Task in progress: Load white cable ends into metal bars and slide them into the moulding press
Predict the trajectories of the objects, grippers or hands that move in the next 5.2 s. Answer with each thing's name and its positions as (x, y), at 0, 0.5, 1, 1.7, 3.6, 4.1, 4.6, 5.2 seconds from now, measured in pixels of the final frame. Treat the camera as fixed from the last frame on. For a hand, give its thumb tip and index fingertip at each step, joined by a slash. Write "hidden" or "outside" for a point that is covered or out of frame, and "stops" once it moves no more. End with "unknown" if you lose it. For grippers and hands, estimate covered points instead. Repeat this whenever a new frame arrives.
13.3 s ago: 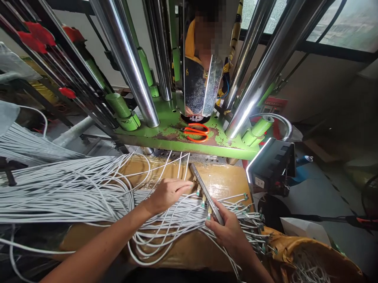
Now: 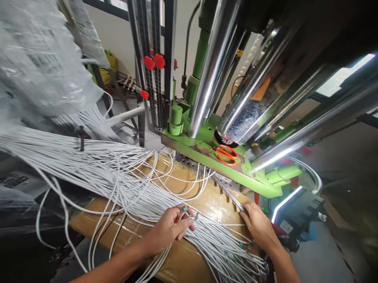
metal bar with connector pins: (230, 196) (215, 209) (219, 210) (217, 210) hidden (220, 213) (224, 219) (224, 220)
small bunch of white cables: (170, 238) (182, 246) (185, 244) (183, 243) (180, 244) (180, 243) (182, 241) (184, 238)
left hand: (194, 219)/(193, 217) (201, 245)/(211, 247) (194, 240)/(211, 243) (196, 240)/(211, 243) (201, 240)/(210, 244) (206, 238)/(212, 240) (210, 224)/(210, 222) (206, 227)/(217, 230)
right hand: (242, 212)/(241, 213) (211, 236)/(212, 220) (213, 233)/(214, 216) (212, 236)/(215, 215) unknown

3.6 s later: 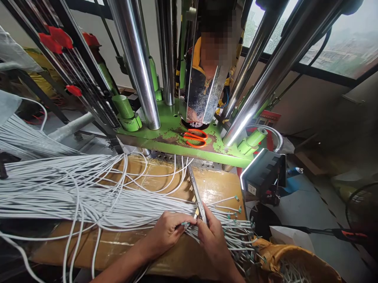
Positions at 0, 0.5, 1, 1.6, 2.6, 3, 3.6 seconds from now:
metal bar with connector pins: hidden (198, 195) (205, 200) stops
small bunch of white cables: (167, 236) (166, 234) (166, 232) (168, 230) (169, 218) (170, 219) (171, 211)
left hand: (188, 224)/(197, 225) (191, 221)/(199, 220) (193, 207)/(193, 206) (191, 211)/(202, 211) (192, 197)/(199, 196) (192, 190)/(195, 186) (192, 186)/(197, 186)

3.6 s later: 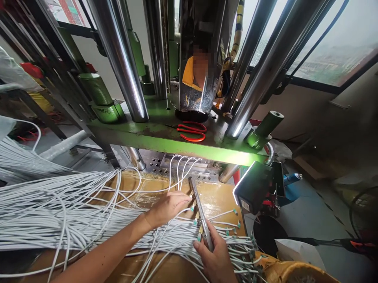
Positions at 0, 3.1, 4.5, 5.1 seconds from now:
metal bar with connector pins: (187, 159) hidden (217, 203) (206, 212)
small bunch of white cables: (178, 173) (170, 189) (177, 259) (168, 255)
small bunch of white cables: (165, 231) (157, 234) stops
left hand: (187, 201)/(193, 200) (178, 182)/(181, 187) (184, 235)/(188, 250) (176, 241)/(178, 260)

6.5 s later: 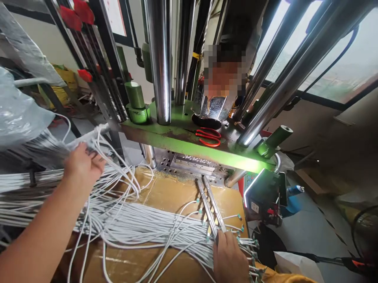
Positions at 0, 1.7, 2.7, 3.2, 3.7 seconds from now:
metal bar with connector pins: (207, 209) (208, 209) (199, 164) hidden hidden
small bunch of white cables: (179, 232) (182, 233) (177, 192) (181, 189) (177, 189)
left hand: (84, 146)/(94, 143) (170, 185)/(168, 173) (186, 156)/(185, 154) (190, 160)/(188, 157) (180, 159)/(183, 162)
right hand: (220, 244)/(215, 236) (214, 231)/(215, 214) unknown

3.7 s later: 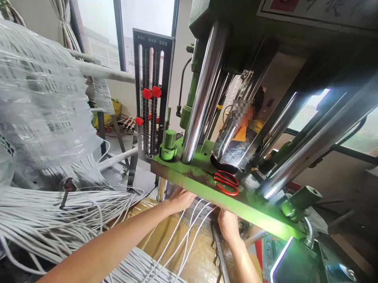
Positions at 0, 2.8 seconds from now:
small bunch of white cables: (185, 234) (181, 244)

